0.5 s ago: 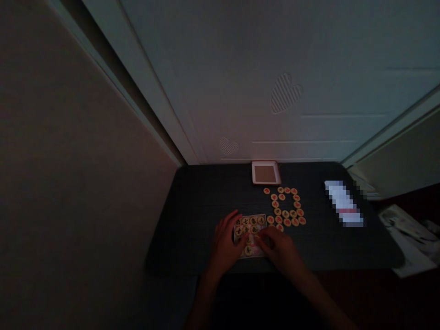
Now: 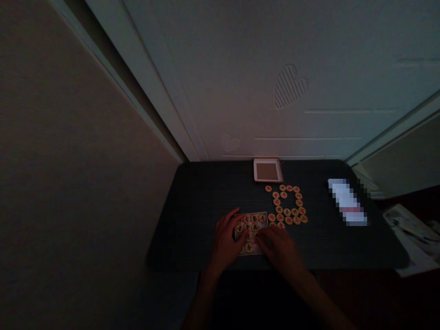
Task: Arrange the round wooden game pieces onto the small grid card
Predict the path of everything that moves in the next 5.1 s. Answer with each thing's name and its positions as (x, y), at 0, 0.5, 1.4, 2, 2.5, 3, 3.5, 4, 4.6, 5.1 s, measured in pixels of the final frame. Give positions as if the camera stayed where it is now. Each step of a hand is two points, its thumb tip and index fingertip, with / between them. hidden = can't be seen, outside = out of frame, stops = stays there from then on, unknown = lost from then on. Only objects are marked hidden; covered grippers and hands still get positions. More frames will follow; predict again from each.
left hand: (244, 230)/(245, 216) (246, 234)/(245, 215) (245, 230)/(245, 215) (243, 226)/(244, 214) (242, 232)/(242, 214) (243, 217)/(246, 207) (279, 208)/(281, 207) (282, 189)/(282, 188) (280, 188)/(276, 189) (281, 187)/(276, 188)
right hand: (260, 239)/(258, 237) (263, 243)/(259, 241) (260, 242)/(255, 235) (260, 242)/(254, 235) (286, 244)/(279, 238) (306, 240)/(300, 237) (315, 232)/(309, 231) stops

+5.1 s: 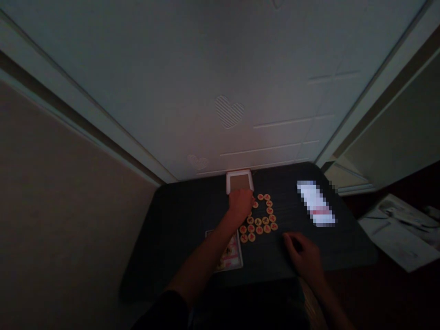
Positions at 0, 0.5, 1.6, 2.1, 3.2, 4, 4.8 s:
round wooden game piece: (251, 197) (252, 197) (271, 248) (267, 252) (231, 261) (229, 263) (230, 264)
left hand: (253, 198)/(250, 199) (252, 198)/(248, 196) (267, 254)/(266, 248) (251, 262)/(255, 261) (218, 263)/(227, 258) (219, 275)/(214, 254) (219, 275)/(214, 255)
right hand: (286, 237)/(283, 239) (286, 238)/(283, 239) (275, 254)/(276, 245) (269, 259)/(267, 246) (235, 266)/(228, 258) (230, 263)/(231, 263) (238, 270)/(231, 268)

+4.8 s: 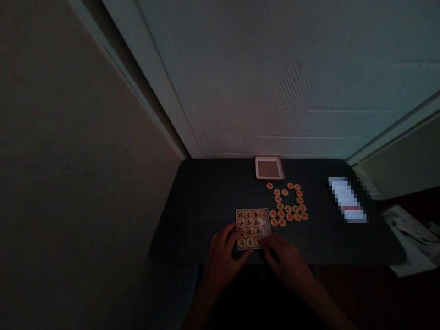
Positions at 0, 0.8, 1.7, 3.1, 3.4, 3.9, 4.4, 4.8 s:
round wooden game piece: (296, 209) (296, 209) (296, 209) (296, 209) (296, 209) (294, 206) (293, 205) (291, 199)
left hand: (246, 250)/(243, 232) (257, 255)/(262, 245) (255, 253)/(265, 245) (285, 202)/(289, 198) (290, 208)/(294, 205) (296, 208)/(294, 206) (295, 208)/(293, 205) (293, 203)/(292, 199)
right hand: (267, 249)/(259, 246) (296, 239)/(289, 234) (277, 253)/(264, 241) (318, 229)/(313, 227) stops

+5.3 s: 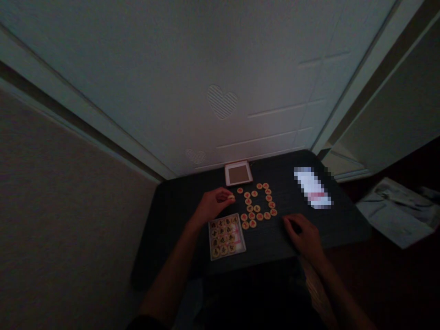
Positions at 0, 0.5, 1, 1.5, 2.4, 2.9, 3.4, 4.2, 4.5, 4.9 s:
round wooden game piece: (232, 197) (232, 217) (236, 228) (237, 227) (237, 228) (236, 229) hidden hidden hidden hidden
round wooden game piece: (257, 208) (257, 208) (257, 208) (257, 208) (257, 208) (257, 208) (257, 208) (259, 207) (258, 205) (238, 210)
left hand: (234, 201)/(232, 198) (230, 219)/(234, 216) (237, 233)/(239, 231) (237, 233)/(240, 229) (238, 233)/(238, 228) (238, 235)/(239, 229) (241, 222)/(242, 219) (261, 209)/(261, 204) (262, 207)/(262, 202) (241, 214)/(242, 207)

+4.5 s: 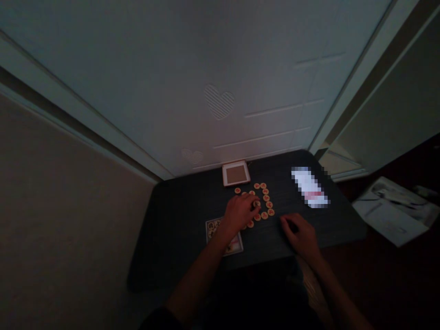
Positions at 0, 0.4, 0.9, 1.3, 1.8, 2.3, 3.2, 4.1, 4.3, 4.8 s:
round wooden game piece: (255, 204) (236, 210) (231, 228) (234, 233) (236, 234) stops
left hand: (259, 207)/(259, 201) (238, 214)/(239, 207) (231, 230)/(236, 226) (234, 236)/(237, 232) (235, 238)/(237, 236) (236, 240)/(237, 234) (237, 242)/(239, 233) (236, 243)/(239, 231) (228, 238)/(229, 228) (208, 229)/(210, 224)
right hand: (283, 222)/(281, 221) (283, 221)/(281, 221) (283, 221)/(282, 220) (283, 222)/(282, 220) (283, 221)/(282, 220) (283, 221)/(282, 221) (283, 221)/(282, 220) (283, 221)/(283, 221) (283, 221)/(282, 220) (272, 221)/(270, 217)

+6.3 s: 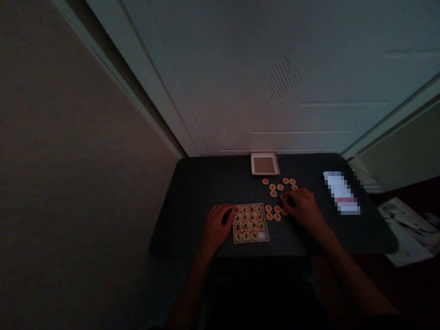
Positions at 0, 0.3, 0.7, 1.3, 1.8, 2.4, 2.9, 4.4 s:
round wooden game piece: (282, 197) (267, 221) (264, 233) (263, 235) (262, 235) (262, 235) (262, 228) (262, 228)
left hand: (233, 214)/(235, 209) (233, 214)/(235, 209) (234, 213)/(236, 209) (233, 213)/(235, 209) (233, 213)/(235, 209) (233, 213)/(236, 209) (238, 227)/(236, 210) (264, 187)/(266, 182)
right hand: (284, 201)/(283, 199) (271, 225)/(268, 221) (268, 241)/(263, 238) (269, 247)/(262, 239) (267, 246)/(260, 241) (269, 246)/(261, 241) (272, 245)/(265, 233) (311, 218)/(307, 212)

